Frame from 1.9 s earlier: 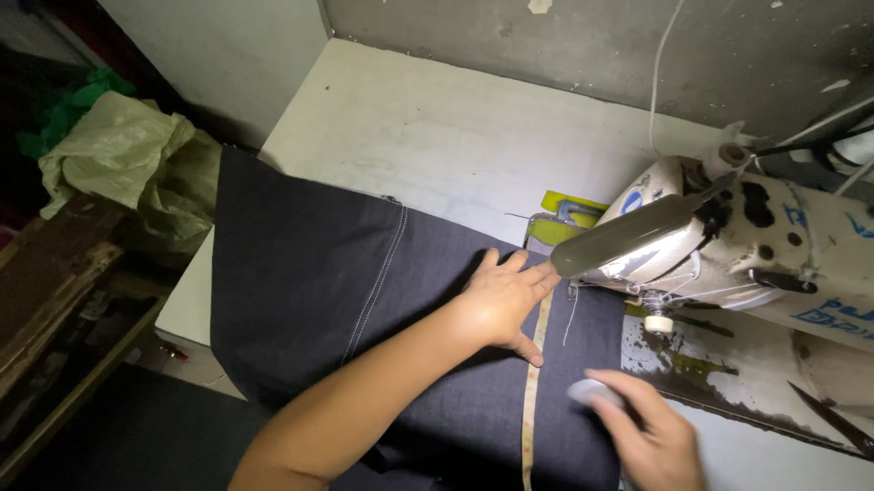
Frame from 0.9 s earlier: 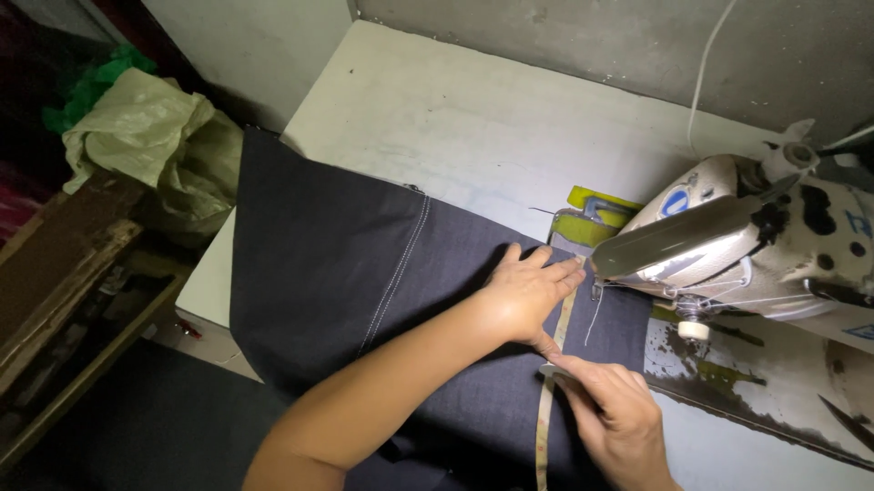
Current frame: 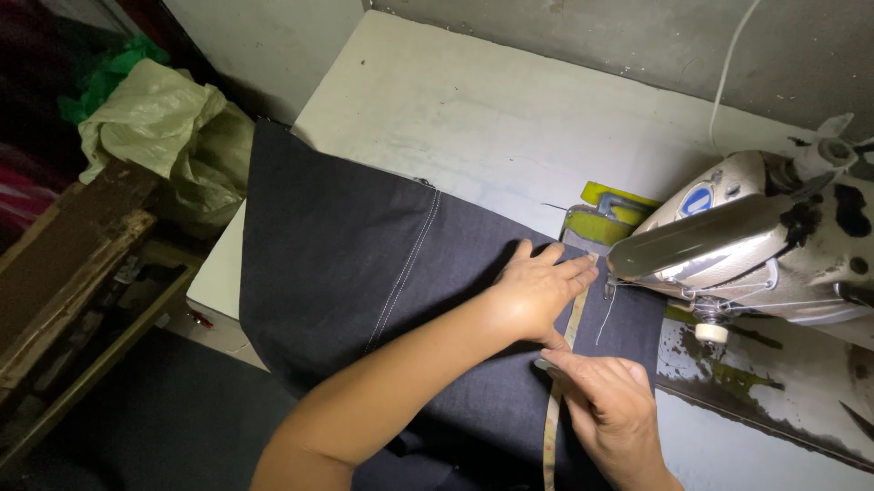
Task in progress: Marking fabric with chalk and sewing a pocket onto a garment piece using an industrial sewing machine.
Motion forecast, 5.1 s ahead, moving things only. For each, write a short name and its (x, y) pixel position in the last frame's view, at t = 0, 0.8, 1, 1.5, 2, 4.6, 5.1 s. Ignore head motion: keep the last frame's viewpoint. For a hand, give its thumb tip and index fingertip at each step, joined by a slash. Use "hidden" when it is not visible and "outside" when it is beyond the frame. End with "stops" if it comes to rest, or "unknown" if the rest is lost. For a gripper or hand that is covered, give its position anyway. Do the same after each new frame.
white tailor's chalk: (548, 364) (561, 371) (527, 359) (547, 370) (480, 344) hidden (645, 427)
measuring tape: (559, 382) (458, 370) (418, 369) (415, 369) (392, 371) (421, 352) (437, 348)
left hand: (566, 354)/(595, 270) (466, 348)/(484, 253) (426, 350)/(436, 254) (420, 347)/(433, 256) (378, 354)/(395, 322) (435, 273)/(408, 227) (462, 255)/(459, 259)
right hand: (561, 379)/(545, 359) (561, 385)/(559, 359) (532, 373)/(525, 350) (555, 387)/(547, 363) (485, 355)/(477, 339) unknown

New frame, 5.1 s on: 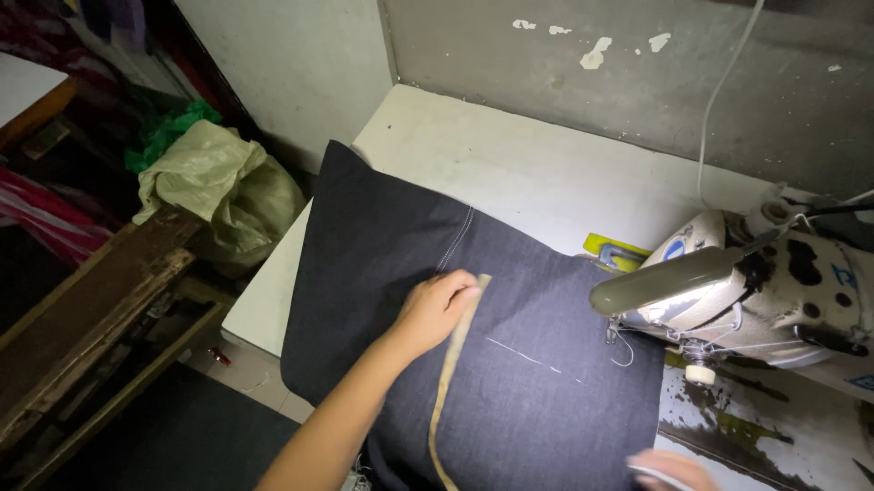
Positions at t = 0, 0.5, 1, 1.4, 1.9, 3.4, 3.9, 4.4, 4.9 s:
white tailor's chalk: (655, 476) (620, 433) (571, 373) (610, 373) (495, 458) (575, 368) (560, 366) (606, 388) outside
measuring tape: (445, 379) (431, 379) (430, 376) (429, 373) (534, 365) (541, 381) (541, 383) (540, 387) hidden
left hand: (471, 293)/(468, 296) (442, 300)/(438, 285) (442, 296)/(442, 281) (444, 295)/(446, 278) (553, 292)/(561, 292) (556, 359)/(576, 280) (556, 356)/(576, 279) (556, 358)/(576, 281) (505, 411)/(513, 381)

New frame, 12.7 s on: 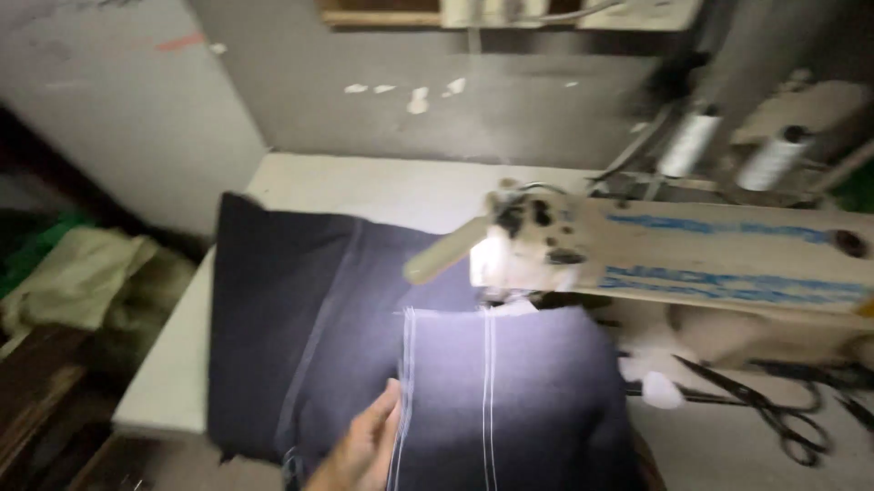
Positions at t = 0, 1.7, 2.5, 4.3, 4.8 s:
white tailor's chalk: (661, 391) (661, 391) hidden hidden (560, 381)
denim pocket piece with white stitching: (505, 396) (525, 437) (453, 424) (462, 425) (448, 408)
left hand: (386, 412)/(406, 413) (368, 411)/(429, 391) (382, 444)/(359, 428) (402, 370)/(392, 340) (473, 389)/(482, 389)
right hand: (602, 439)/(593, 405) (571, 467)/(590, 418) (523, 428)/(537, 393) unknown

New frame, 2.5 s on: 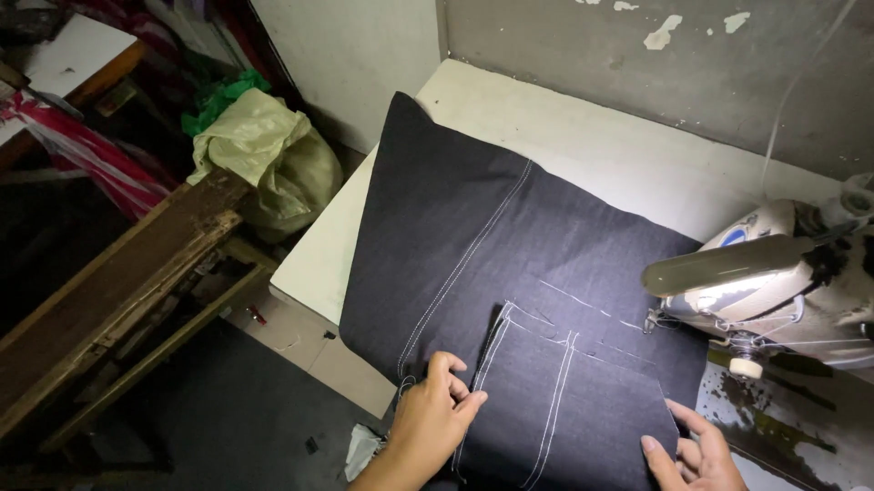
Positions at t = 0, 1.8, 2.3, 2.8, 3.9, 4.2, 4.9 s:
white tailor's chalk: hidden hidden (736, 422) (703, 390) (712, 436) (674, 414) (703, 393)
denim pocket piece with white stitching: (563, 406) (572, 411) (571, 394) (569, 389) (565, 360) (555, 349) (556, 346)
left hand: (482, 399)/(462, 375) (518, 332)/(513, 296) (604, 384)/(618, 389) (639, 453)/(661, 419) (582, 337)/(596, 308) (617, 486)/(605, 454) (571, 411)/(577, 406)

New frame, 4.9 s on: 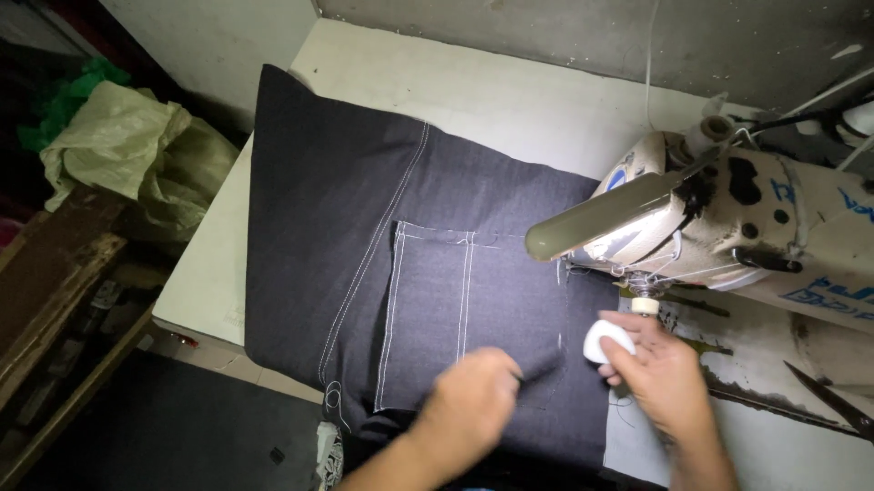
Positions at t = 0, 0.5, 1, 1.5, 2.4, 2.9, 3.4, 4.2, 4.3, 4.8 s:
white tailor's chalk: (608, 342) (574, 329) (587, 326) (643, 386) hidden hidden (767, 442) stops
denim pocket piece with white stitching: (474, 316) (431, 289) (432, 291) (472, 317) (468, 336) (449, 336) (376, 468) outside outside hidden
denim pocket piece with white stitching: hidden (497, 353) (497, 353) (497, 353) (497, 353) (497, 353) (497, 353) (437, 366) (458, 361) (460, 365)
left hand: (497, 379)/(503, 372) (366, 300)/(372, 267) (376, 315)/(398, 296) (425, 344)/(438, 316) (402, 325)/(384, 298) (381, 332)/(379, 311) (317, 436)/(348, 439) (433, 331)/(448, 299) (426, 327)/(438, 290) (434, 292)/(432, 281)
right hand: (600, 346)/(600, 319) (569, 334)/(566, 312) (594, 328)/(590, 303) (648, 398)/(649, 359) (743, 392)/(744, 386) (479, 245)/(469, 224) (481, 423)/(493, 426) outside outside outside

